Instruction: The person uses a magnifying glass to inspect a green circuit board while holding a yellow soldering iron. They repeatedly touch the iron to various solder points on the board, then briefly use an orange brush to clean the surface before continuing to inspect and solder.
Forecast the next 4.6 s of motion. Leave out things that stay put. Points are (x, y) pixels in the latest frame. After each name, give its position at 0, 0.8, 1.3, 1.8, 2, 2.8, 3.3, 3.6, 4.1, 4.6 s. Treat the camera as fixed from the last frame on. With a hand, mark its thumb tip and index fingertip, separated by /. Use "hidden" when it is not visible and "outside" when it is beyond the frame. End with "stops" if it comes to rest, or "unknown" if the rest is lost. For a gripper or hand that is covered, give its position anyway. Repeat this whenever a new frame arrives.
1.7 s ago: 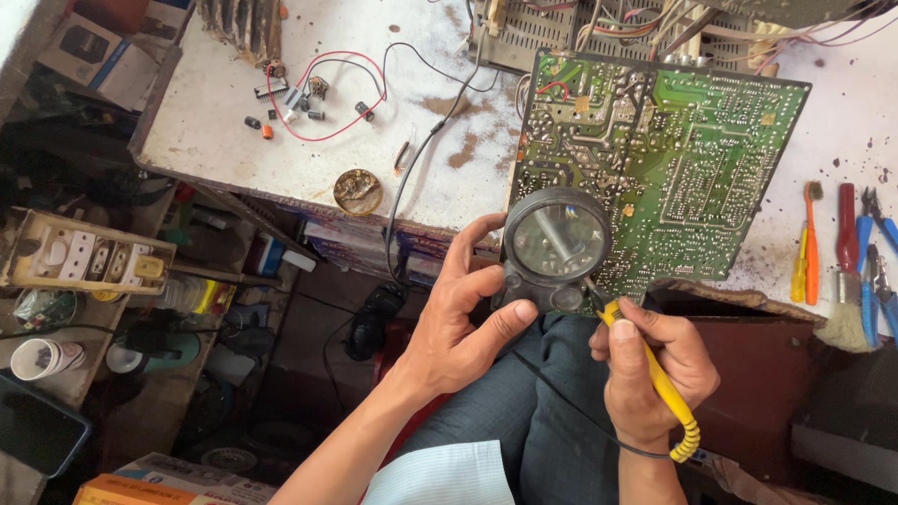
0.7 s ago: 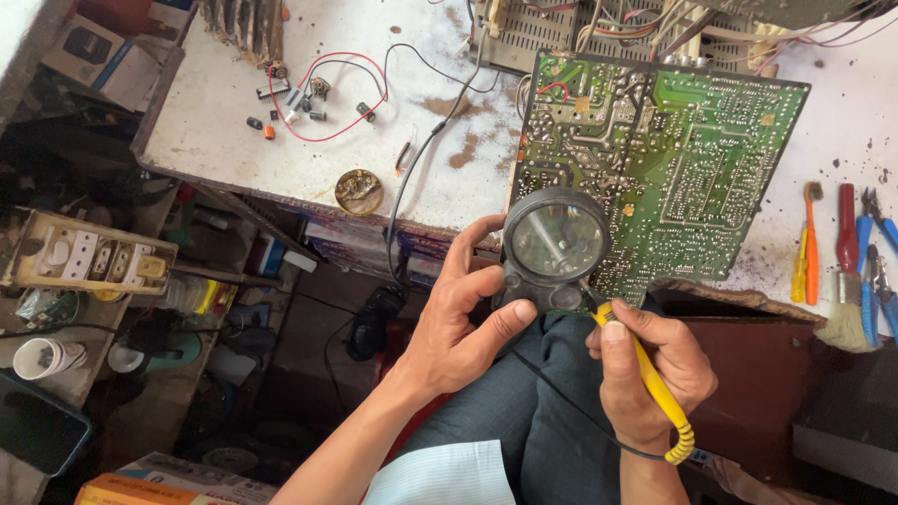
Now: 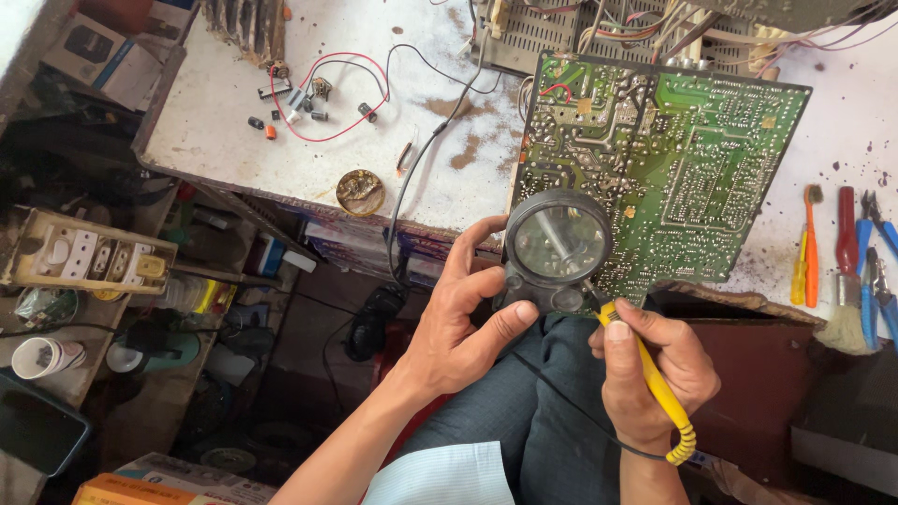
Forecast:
yellow soldering iron: (627, 339) (633, 338) (632, 335) (638, 341) (637, 339) (637, 335) (640, 336) (637, 332) (646, 327) (663, 309)
right hand: (618, 323)/(622, 308) (629, 320)/(630, 306) (624, 318)/(625, 304) (634, 322)/(638, 310) (628, 321)/(633, 309) (629, 319)/(633, 306) (634, 317)/(637, 304) (631, 315)/(633, 302) (641, 309)/(641, 296) (678, 290)/(657, 286)

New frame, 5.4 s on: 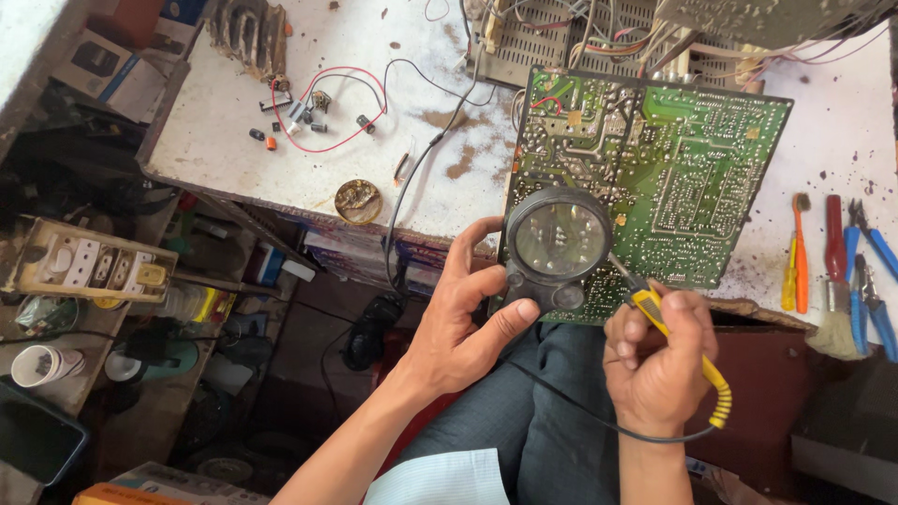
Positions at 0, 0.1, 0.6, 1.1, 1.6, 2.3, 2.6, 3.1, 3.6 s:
black magnifying glass: (551, 261) (550, 261) (548, 263) (551, 267) (550, 267) (549, 271) (546, 272) (495, 273) (356, 293)
yellow soldering iron: (662, 320) (666, 329) (638, 328) (636, 330) (627, 330) (638, 352) (632, 357) (601, 338) (423, 311)
left hand: (534, 312)/(518, 294) (535, 312)/(512, 298) (534, 314)/(516, 299) (536, 316)/(521, 300) (533, 316)/(516, 301) (533, 318)/(525, 297) (531, 320)/(525, 297) (493, 322)/(497, 295) (429, 360)/(398, 322)
right hand: (679, 299)/(659, 297) (681, 309)/(662, 303) (636, 312)/(632, 302) (633, 313)/(628, 303) (623, 314)/(621, 305) (634, 338)/(638, 326) (622, 345)/(633, 330) (584, 341)/(601, 331) (412, 351)/(423, 283)

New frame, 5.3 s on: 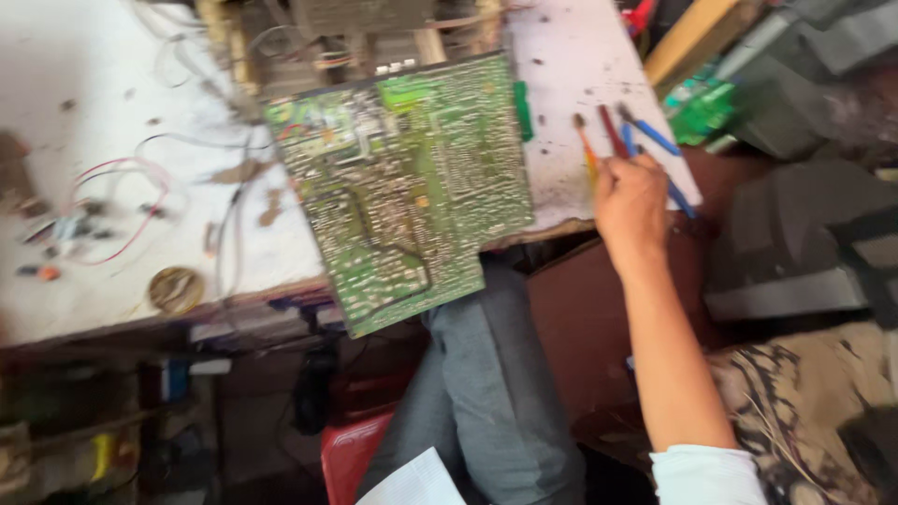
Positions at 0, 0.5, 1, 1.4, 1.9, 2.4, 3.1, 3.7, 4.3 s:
black magnifying glass: hidden (17, 363) (251, 233) (246, 234) (242, 237) (242, 236) (237, 234) stops
orange toothbrush: (595, 166) (579, 116) (344, 233) (347, 245) (339, 228) (353, 204) (353, 215) (348, 262) (349, 241)
right hand: (601, 168)/(605, 170) (566, 138)/(565, 145) (354, 231)/(359, 227) (360, 229)/(376, 239) (352, 228)/(367, 238) (358, 222)/(376, 236) (354, 240)/(367, 249) (352, 240)/(368, 251) (353, 252)/(369, 263)

